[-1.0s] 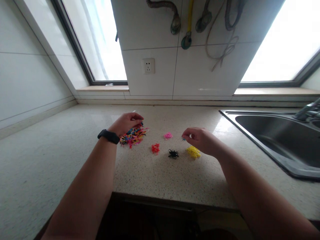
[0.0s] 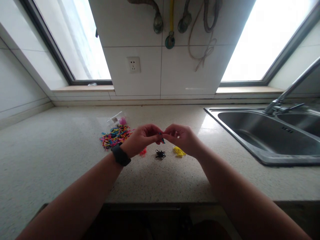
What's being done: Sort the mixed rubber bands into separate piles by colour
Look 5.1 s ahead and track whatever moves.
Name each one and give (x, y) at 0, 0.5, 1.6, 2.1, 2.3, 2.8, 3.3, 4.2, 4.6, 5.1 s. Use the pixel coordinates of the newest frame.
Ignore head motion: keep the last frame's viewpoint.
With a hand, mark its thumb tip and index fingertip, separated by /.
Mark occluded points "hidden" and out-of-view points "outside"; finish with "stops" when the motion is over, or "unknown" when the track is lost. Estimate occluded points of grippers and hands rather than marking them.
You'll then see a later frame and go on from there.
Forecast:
bunch of mixed rubber bands: (162, 139) (161, 135) (160, 134) (160, 135) (159, 135) (161, 137) (159, 135) (157, 134) stops
yellow rubber band: hidden (166, 131) (175, 126) (176, 126) (176, 131) (179, 145) hidden hidden hidden hidden
blue rubber band: hidden hidden (161, 160) (161, 160) (161, 160) (161, 160) (161, 160) (163, 153) (174, 129) (175, 129)
left hand: (163, 137)/(163, 135) (160, 134)/(159, 130) (160, 134)/(159, 130) (160, 134)/(159, 131) (159, 134)/(159, 131) (160, 136)/(160, 133) (159, 134)/(159, 131) (157, 132)/(156, 129) stops
right hand: (163, 136)/(164, 136) (165, 132)/(166, 134) (175, 125)/(176, 128) (176, 125)/(177, 128) (176, 132)/(177, 133) (181, 142)/(183, 145) (167, 150)/(166, 151) (164, 153)/(166, 154) (174, 133)/(176, 134) (174, 132)/(176, 133)

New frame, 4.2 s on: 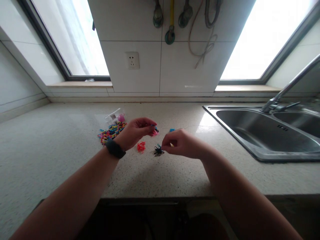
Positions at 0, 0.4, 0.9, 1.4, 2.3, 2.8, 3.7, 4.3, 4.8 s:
blue rubber band: (162, 149) (173, 125) (174, 126) (172, 131) hidden hidden hidden hidden hidden
black rubber band: hidden hidden hidden hidden (160, 135) (161, 132) (162, 139) (162, 149) hidden
left hand: (155, 128)/(155, 125) (155, 128)/(154, 125) (155, 128)/(154, 125) (156, 130)/(156, 127) (159, 133)/(159, 130) (156, 130)/(156, 127) (155, 129)/(154, 126) (157, 132)/(157, 129) (160, 135)/(160, 133)
right hand: (162, 149)/(165, 150) (172, 129)/(174, 130) (173, 129)/(175, 130) (172, 131)/(174, 133) (161, 137)/(161, 137) (163, 134)/(164, 136) (163, 140)/(163, 142) (163, 147)/(164, 147) (159, 137)/(160, 137)

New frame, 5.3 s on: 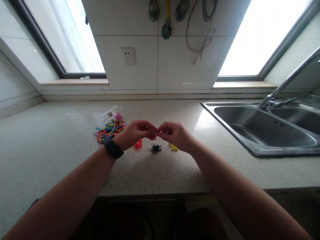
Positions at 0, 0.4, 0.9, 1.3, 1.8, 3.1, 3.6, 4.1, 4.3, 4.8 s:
blue rubber band: hidden (159, 129) (164, 123) (165, 124) (165, 124) (166, 122) stops
red rubber band: hidden (157, 135) (156, 124) (152, 126) (154, 122) (155, 124) (155, 125) (142, 134) (137, 140) hidden
left hand: (156, 133)/(157, 130) (157, 135)/(157, 129) (151, 128)/(149, 117) (149, 123)/(148, 112) (151, 124)/(148, 115) (154, 123)/(154, 121) (153, 121)/(152, 122) (142, 134)/(141, 134) (138, 138)/(138, 140) (139, 139)/(137, 140)
right hand: (156, 135)/(158, 134) (160, 132)/(162, 132) (165, 128)/(166, 128) (165, 127)/(166, 128) (165, 127)/(167, 128) (167, 126)/(169, 127) (167, 126)/(168, 127) (167, 127)/(169, 128) (168, 128)/(169, 129) (170, 127)/(171, 127)

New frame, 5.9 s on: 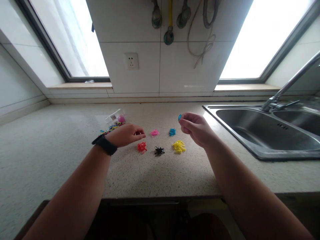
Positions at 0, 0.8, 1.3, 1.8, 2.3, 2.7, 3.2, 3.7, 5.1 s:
blue rubber band: (179, 117) (174, 131) hidden hidden hidden hidden hidden hidden hidden
bunch of mixed rubber bands: hidden hidden hidden hidden hidden hidden (122, 123) (126, 122) (159, 128)
left hand: (146, 136)/(143, 139) (146, 136)/(143, 138) (145, 135)/(142, 137) (127, 119)/(128, 121) unknown
right hand: (179, 121)/(182, 122) (176, 133)/(176, 133) (177, 129)/(177, 131) (178, 127)/(178, 130) (178, 128)/(177, 131) (177, 130)/(177, 132) (177, 130)/(177, 132) (176, 129)/(176, 132) (158, 136)/(161, 137)

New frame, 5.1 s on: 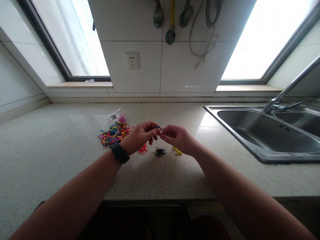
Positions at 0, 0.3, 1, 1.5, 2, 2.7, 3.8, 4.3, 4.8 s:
bunch of mixed rubber bands: (160, 129) (158, 126) (158, 125) (157, 125) (153, 121) (152, 122) (151, 120) (154, 123) (155, 126)
left hand: (162, 131)/(160, 132) (160, 130)/(159, 130) (158, 129)/(160, 127) (158, 128)/(159, 128) (153, 124)/(155, 124) (153, 124)/(155, 124) (152, 123)/(153, 123) (155, 126)/(156, 126) (159, 129)/(158, 130)
right hand: (159, 136)/(162, 137) (164, 132)/(164, 134) (166, 129)/(167, 131) (167, 128)/(169, 130) (168, 128)/(169, 130) (168, 129)/(169, 131) (161, 131)/(161, 132) (160, 129)/(160, 129) (159, 128)/(159, 128)

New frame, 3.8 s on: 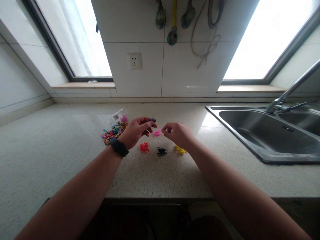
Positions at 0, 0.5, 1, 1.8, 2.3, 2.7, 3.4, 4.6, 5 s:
bunch of mixed rubber bands: (154, 120) (156, 123) stops
black rubber band: hidden hidden hidden (163, 127) (167, 126) (171, 127) (171, 128) (166, 138) (163, 148)
left hand: (154, 123)/(155, 123) (157, 126)/(158, 126) (161, 129)/(160, 129) stops
right hand: (163, 131)/(163, 132) (162, 129)/(161, 129) (161, 128)/(161, 128) (165, 125)/(165, 126) (170, 123)/(170, 126) (172, 124)/(170, 127) (173, 125)/(171, 128) (165, 134)/(166, 137) (165, 146)/(163, 149)

